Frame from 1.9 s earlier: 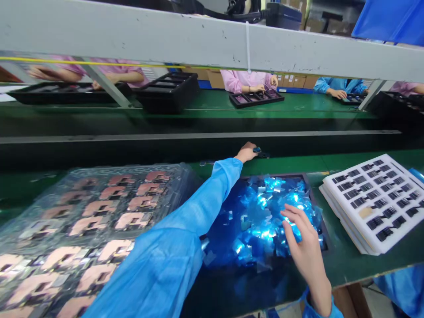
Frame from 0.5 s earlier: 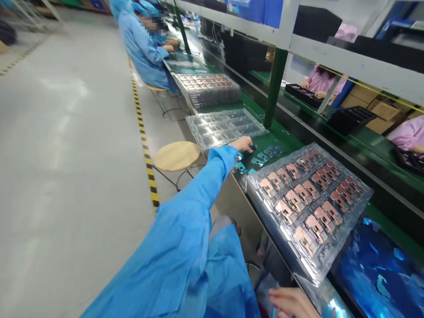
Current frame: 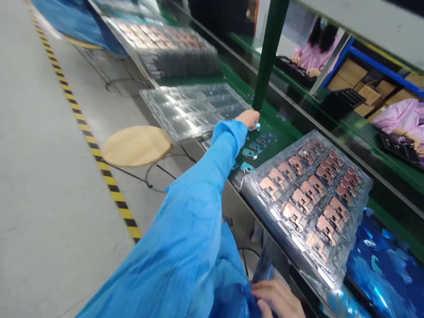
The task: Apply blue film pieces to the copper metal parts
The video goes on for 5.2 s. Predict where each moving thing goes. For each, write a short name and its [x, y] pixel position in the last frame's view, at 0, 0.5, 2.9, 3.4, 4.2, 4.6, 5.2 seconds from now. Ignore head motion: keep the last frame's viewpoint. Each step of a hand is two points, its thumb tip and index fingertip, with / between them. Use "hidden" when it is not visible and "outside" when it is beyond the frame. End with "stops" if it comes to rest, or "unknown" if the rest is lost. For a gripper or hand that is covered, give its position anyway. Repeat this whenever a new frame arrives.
metal plate with blue film: [255, 127] hidden [265, 137] stops
copper and silver metal plate: hidden hidden hidden [380, 207] outside [413, 278] [411, 289]
left hand: [260, 129]/[258, 123] [159, 209]/[167, 202] unknown

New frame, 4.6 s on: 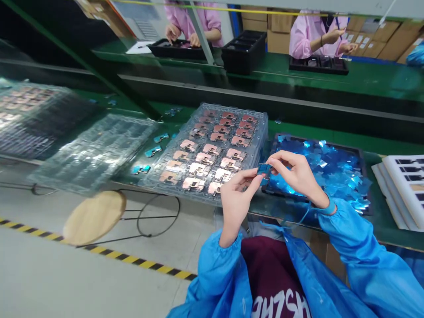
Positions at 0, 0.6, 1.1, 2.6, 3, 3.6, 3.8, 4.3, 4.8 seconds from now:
copper and silver metal plate: [264, 169] [273, 176] [281, 179] hidden [197, 127] [184, 118] [186, 121] [170, 118] [159, 134]
left hand: [262, 175]/[259, 171] [271, 177]/[268, 171] [278, 179]/[275, 173] unknown
right hand: [266, 162]/[266, 167] [279, 169]/[273, 165] [287, 178]/[279, 178] [316, 165]/[317, 157] [313, 166]/[313, 160] [317, 167]/[316, 160] stops

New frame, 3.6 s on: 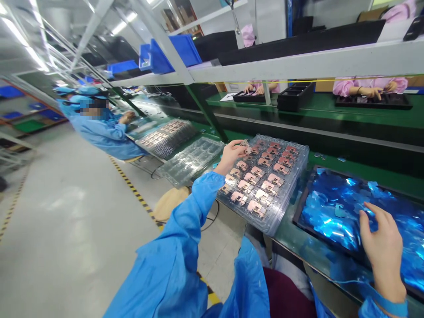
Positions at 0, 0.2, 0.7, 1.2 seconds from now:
copper and silver metal plate: [244, 147] [245, 149] [239, 148] [231, 159]
left hand: [246, 148]/[244, 143] [246, 148]/[242, 146] [238, 153]/[238, 153] [228, 175]/[234, 175]

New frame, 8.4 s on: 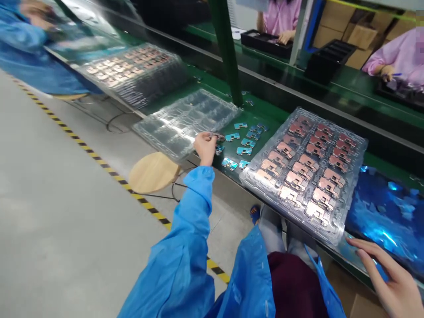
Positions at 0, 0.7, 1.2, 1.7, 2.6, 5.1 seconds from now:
left hand: [216, 138]/[212, 136] [217, 143]/[211, 145] unknown
right hand: [360, 256]/[350, 245] [379, 266]/[367, 248] outside outside outside unknown

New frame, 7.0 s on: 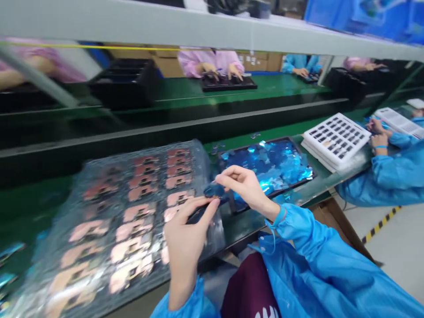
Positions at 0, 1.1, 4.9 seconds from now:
metal plate with blue film: [215, 190] [229, 193] hidden
left hand: [218, 200]/[215, 202] [230, 199]/[227, 206] [66, 244]/[61, 245]
right hand: [213, 178]/[221, 181] [243, 164]/[239, 163] [52, 230]/[57, 220]

